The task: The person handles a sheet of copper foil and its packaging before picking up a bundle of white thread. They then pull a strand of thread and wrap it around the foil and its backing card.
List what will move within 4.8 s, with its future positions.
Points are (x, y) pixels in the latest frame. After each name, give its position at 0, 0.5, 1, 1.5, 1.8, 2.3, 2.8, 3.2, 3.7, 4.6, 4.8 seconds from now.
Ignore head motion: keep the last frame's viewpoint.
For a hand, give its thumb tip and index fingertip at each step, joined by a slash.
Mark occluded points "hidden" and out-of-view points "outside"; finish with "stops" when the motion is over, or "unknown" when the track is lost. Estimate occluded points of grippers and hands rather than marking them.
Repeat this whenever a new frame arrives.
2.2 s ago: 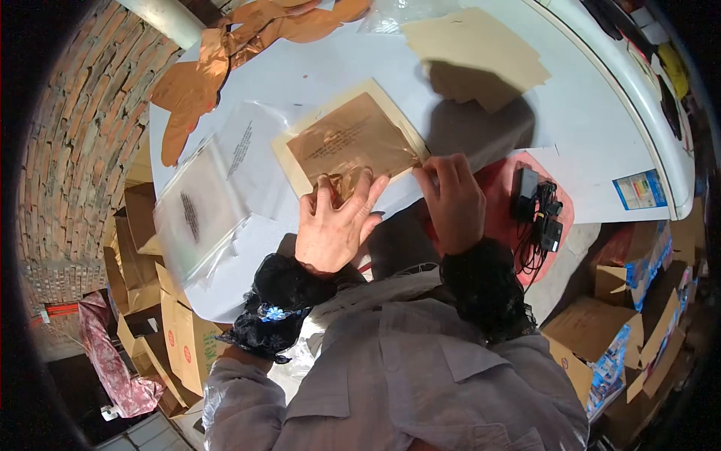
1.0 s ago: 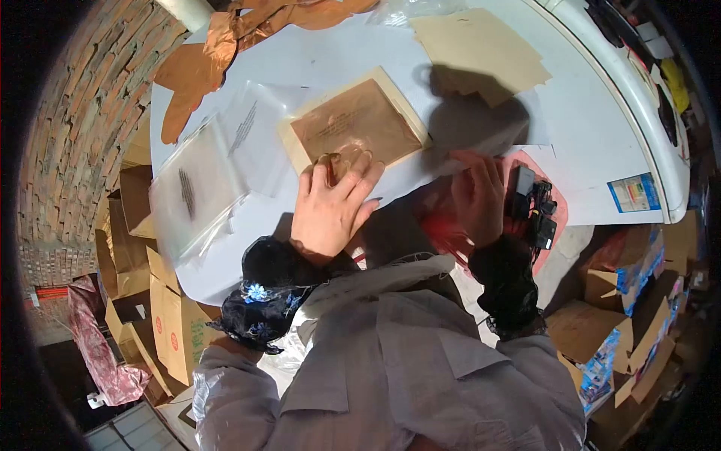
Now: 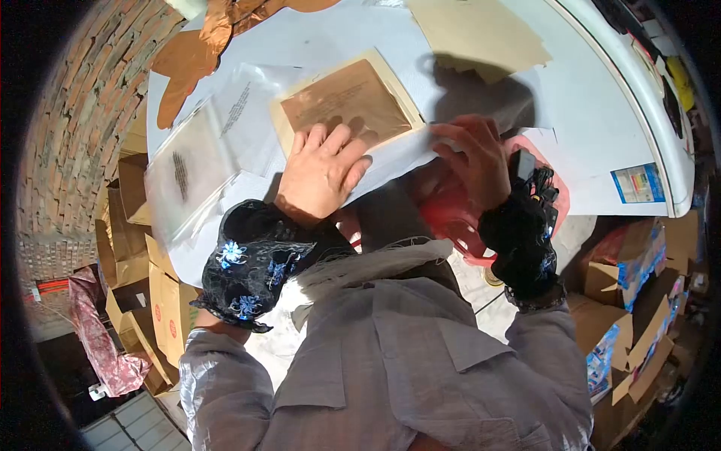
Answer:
copper foil on backing card in clear bag: (347, 107) (349, 106) (349, 106) (330, 107) (329, 117) stops
left hand: (362, 164)/(369, 140) (362, 165)/(369, 142) (365, 165)/(371, 141) (343, 174)/(339, 147) (308, 205)/(297, 184) (313, 208)/(303, 195) (311, 204)/(297, 194) (309, 206)/(298, 196) (305, 203)/(298, 197) (312, 202)/(300, 188) (307, 203)/(300, 190)
right hand: (440, 151)/(440, 134) (432, 148)/(436, 138) (435, 150)/(436, 140) (370, 147)/(359, 128) (367, 148)/(355, 127) (369, 148)/(356, 133) (369, 147)/(352, 128) stops

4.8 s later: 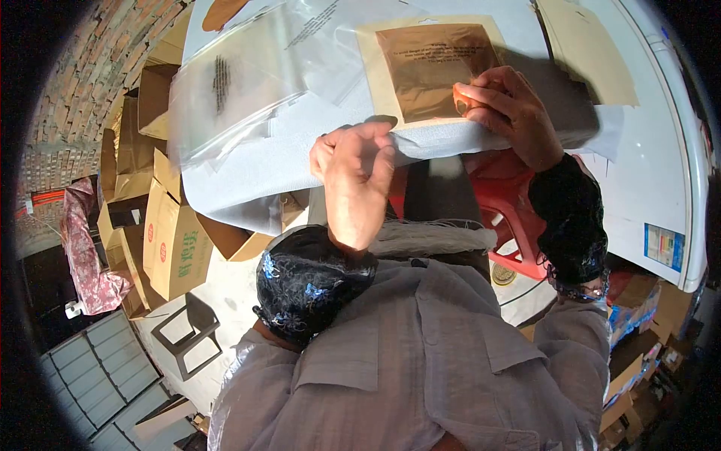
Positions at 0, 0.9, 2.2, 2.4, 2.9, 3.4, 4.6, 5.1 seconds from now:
left hand: (390, 152)/(386, 134) (387, 150)/(383, 138) (376, 164)/(387, 147) (382, 176)/(391, 158) (468, 284)/(474, 274) (313, 335)/(305, 329) (404, 168)/(420, 102) (420, 136)/(419, 113)

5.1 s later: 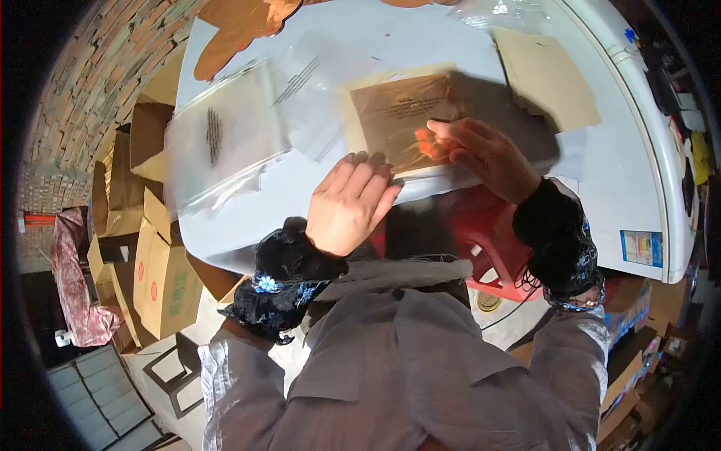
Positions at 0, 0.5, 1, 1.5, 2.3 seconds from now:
left hand: (391, 188)/(389, 168) (386, 180)/(383, 170) (380, 168)/(368, 162) (371, 173)/(382, 157) (364, 213)/(369, 174)
right hand: (449, 169)/(433, 133) (473, 161)/(482, 147) (470, 148)/(483, 145) (415, 210)/(403, 168) (480, 182)/(485, 150)

